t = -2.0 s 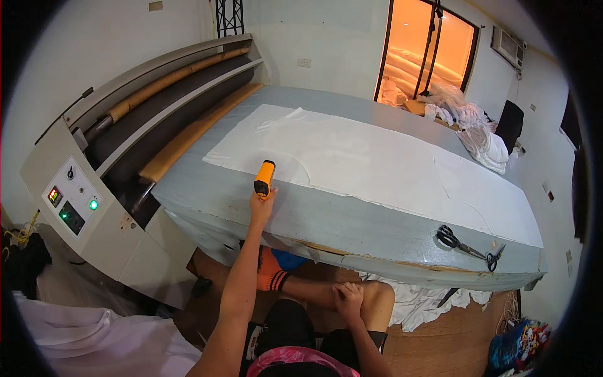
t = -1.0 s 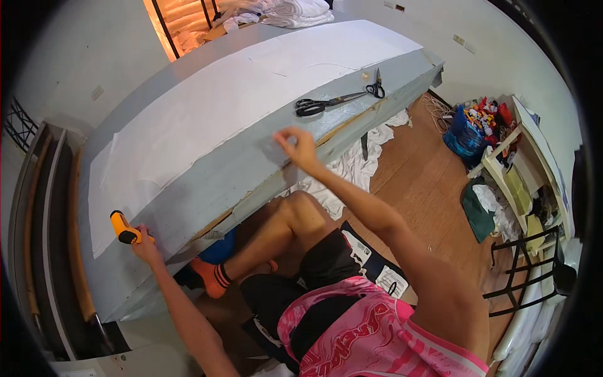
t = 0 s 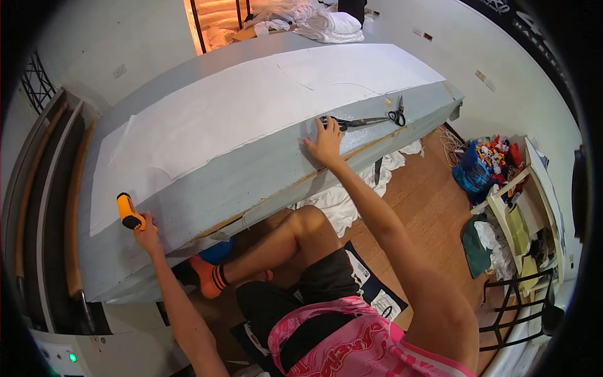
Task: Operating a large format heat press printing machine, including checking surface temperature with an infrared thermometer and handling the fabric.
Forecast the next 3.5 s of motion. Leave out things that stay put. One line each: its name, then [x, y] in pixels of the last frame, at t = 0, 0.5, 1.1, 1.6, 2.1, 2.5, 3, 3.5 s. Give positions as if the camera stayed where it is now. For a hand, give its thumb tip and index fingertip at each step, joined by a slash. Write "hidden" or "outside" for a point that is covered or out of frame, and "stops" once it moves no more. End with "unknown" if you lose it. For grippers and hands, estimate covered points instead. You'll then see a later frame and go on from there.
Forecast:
orange infrared thermometer: [130, 214] [127, 214] [126, 212] [125, 213] [126, 214] [128, 211] [135, 203] [137, 205]
large black-handled scissors: [350, 123] [344, 128] [339, 133] stops
right hand: [306, 138]/[316, 125] [305, 141]/[314, 131] [305, 142]/[309, 139] [305, 141]/[309, 138] [306, 140]/[314, 130] stops

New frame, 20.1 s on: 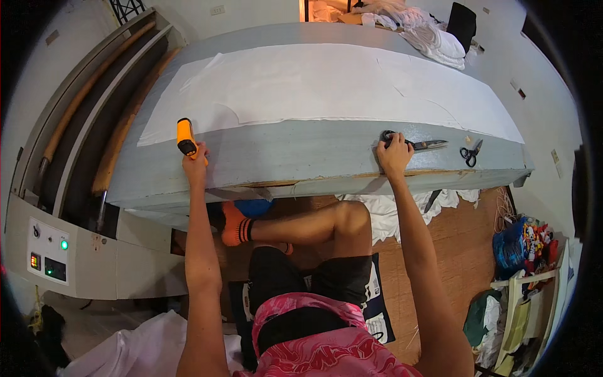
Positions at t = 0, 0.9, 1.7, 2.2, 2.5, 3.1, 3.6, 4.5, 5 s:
left hand: [203, 145]/[202, 145] [202, 146]/[201, 146] [205, 141]/[206, 148] [207, 144]/[205, 145] [203, 146]/[200, 145] [205, 147]/[204, 153] [200, 148]/[200, 151] [192, 147]/[196, 147] [190, 145]/[198, 146]

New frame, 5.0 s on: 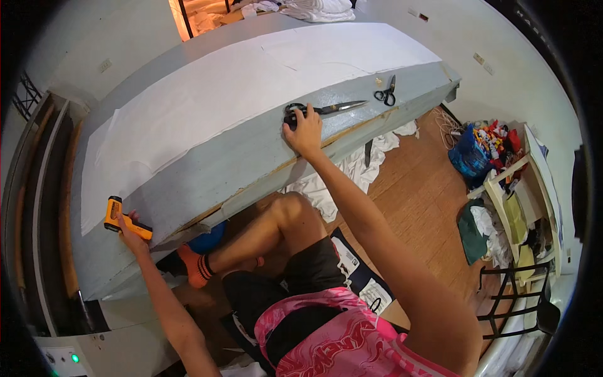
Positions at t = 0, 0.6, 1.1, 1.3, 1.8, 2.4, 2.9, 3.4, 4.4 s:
orange infrared thermometer: [119, 218] [110, 224] [111, 213] [114, 210] [116, 207] [119, 217] [123, 207] stops
left hand: [118, 214]/[126, 211] [124, 214]/[121, 213] [127, 206]/[127, 210] [127, 208]/[135, 214] [126, 215]/[128, 218] [134, 213]/[136, 218] [143, 210]/[140, 215] [200, 264]/[189, 264] [211, 249]/[210, 250]
right hand: [284, 125]/[294, 110] [283, 128]/[292, 115] [283, 124]/[294, 110] [282, 127]/[293, 112] [279, 125]/[285, 114] [285, 124]/[294, 109] [288, 122]/[297, 107] [279, 188]/[278, 176] [249, 236]/[247, 226]

